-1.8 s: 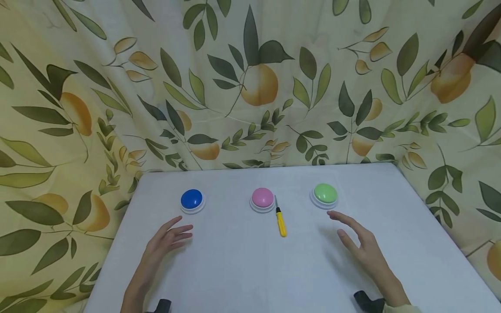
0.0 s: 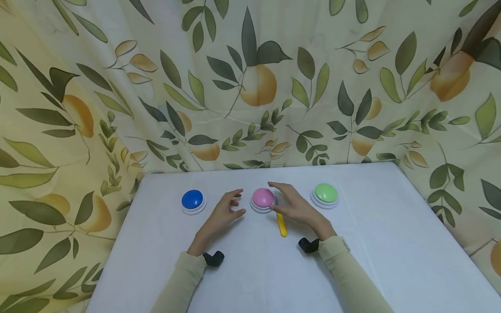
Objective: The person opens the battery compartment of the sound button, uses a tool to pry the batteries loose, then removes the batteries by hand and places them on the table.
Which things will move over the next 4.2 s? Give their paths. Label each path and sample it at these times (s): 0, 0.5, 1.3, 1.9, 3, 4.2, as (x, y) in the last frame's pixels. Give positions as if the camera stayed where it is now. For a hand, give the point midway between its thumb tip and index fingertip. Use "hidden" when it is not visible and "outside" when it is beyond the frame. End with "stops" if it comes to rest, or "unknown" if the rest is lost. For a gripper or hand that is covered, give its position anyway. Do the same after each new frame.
left hand: (253, 200) (262, 200) (263, 200) (264, 196) (269, 198) (273, 208)
right hand: (278, 195) (271, 200) (266, 200) (269, 196) (278, 188) (275, 198)

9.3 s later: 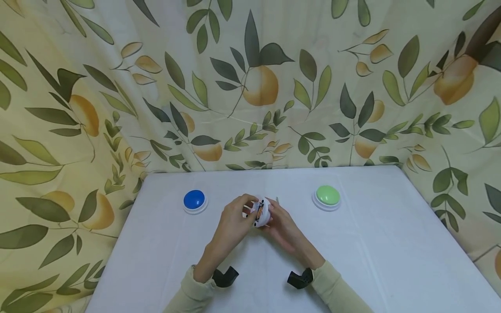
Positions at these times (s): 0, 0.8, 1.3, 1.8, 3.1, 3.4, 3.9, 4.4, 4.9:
pink sound button with white base: (261, 212) (269, 214) (275, 215) (278, 218) (291, 219) (298, 217) (305, 216) stops
yellow-handled screwdriver: (278, 200) (278, 200) (278, 200) (278, 200) (278, 200) (278, 200) (278, 200) (278, 214) (275, 215)
small white battery cover: (247, 209) (239, 206) (240, 212) (239, 218) (245, 214) (243, 217) (238, 222) stops
left hand: (267, 207) (257, 204) (252, 211) (248, 215) (256, 215) (271, 216) (294, 220) (291, 224) (278, 222)
right hand: (273, 202) (284, 204) (291, 206) (293, 207) (308, 209) (314, 207) (324, 206) stops

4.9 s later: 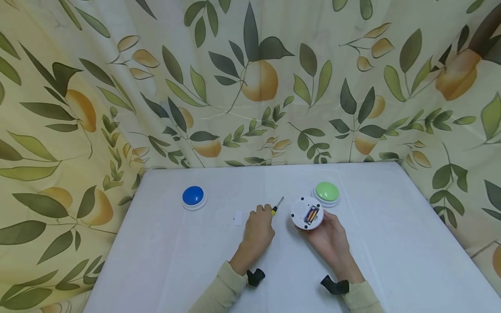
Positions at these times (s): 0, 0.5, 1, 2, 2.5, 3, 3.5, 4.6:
pink sound button with white base: (307, 213) (303, 213) (294, 211) (277, 216) (274, 219) (266, 222) (259, 223) (260, 223)
yellow-handled screwdriver: (274, 211) (260, 211) (260, 216) (263, 214) (263, 208) (257, 200) (256, 194) (259, 186)
left hand: (277, 219) (261, 216) (255, 218) (255, 214) (258, 204) (262, 185) (260, 175) (269, 166)
right hand: (325, 204) (322, 204) (311, 200) (295, 203) (291, 205) (282, 207) (274, 209) (274, 208)

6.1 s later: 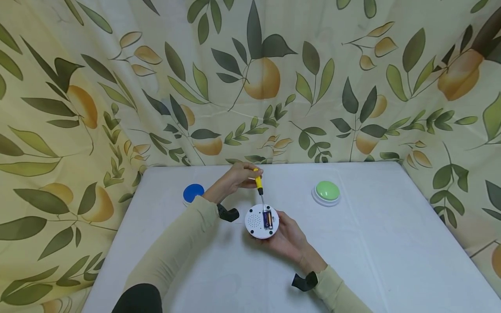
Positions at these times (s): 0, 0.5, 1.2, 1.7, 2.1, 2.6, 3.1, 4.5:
pink sound button with white base: (261, 222) (264, 221) (268, 217) (273, 212) (273, 211) (274, 210) (275, 209) (279, 207)
yellow-handled screwdriver: (259, 184) (259, 182) (260, 181) (260, 195) (262, 204) (264, 212) (266, 224) (271, 232)
left hand: (271, 172) (269, 165) (264, 164) (266, 184) (270, 195) (271, 208) (273, 229) (277, 254)
right hand: (275, 208) (277, 208) (284, 206) (287, 202) (287, 201) (289, 201) (291, 200) (294, 199)

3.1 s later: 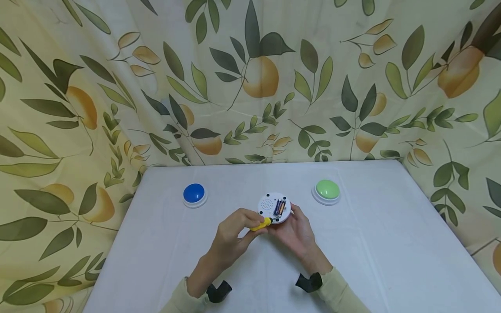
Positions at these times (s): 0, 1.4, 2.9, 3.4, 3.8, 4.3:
yellow-handled screwdriver: (265, 223) (270, 231) (254, 224) (241, 201) (242, 191) (245, 184)
left hand: (272, 228) (275, 253) (257, 231) (239, 206) (237, 194) (240, 184)

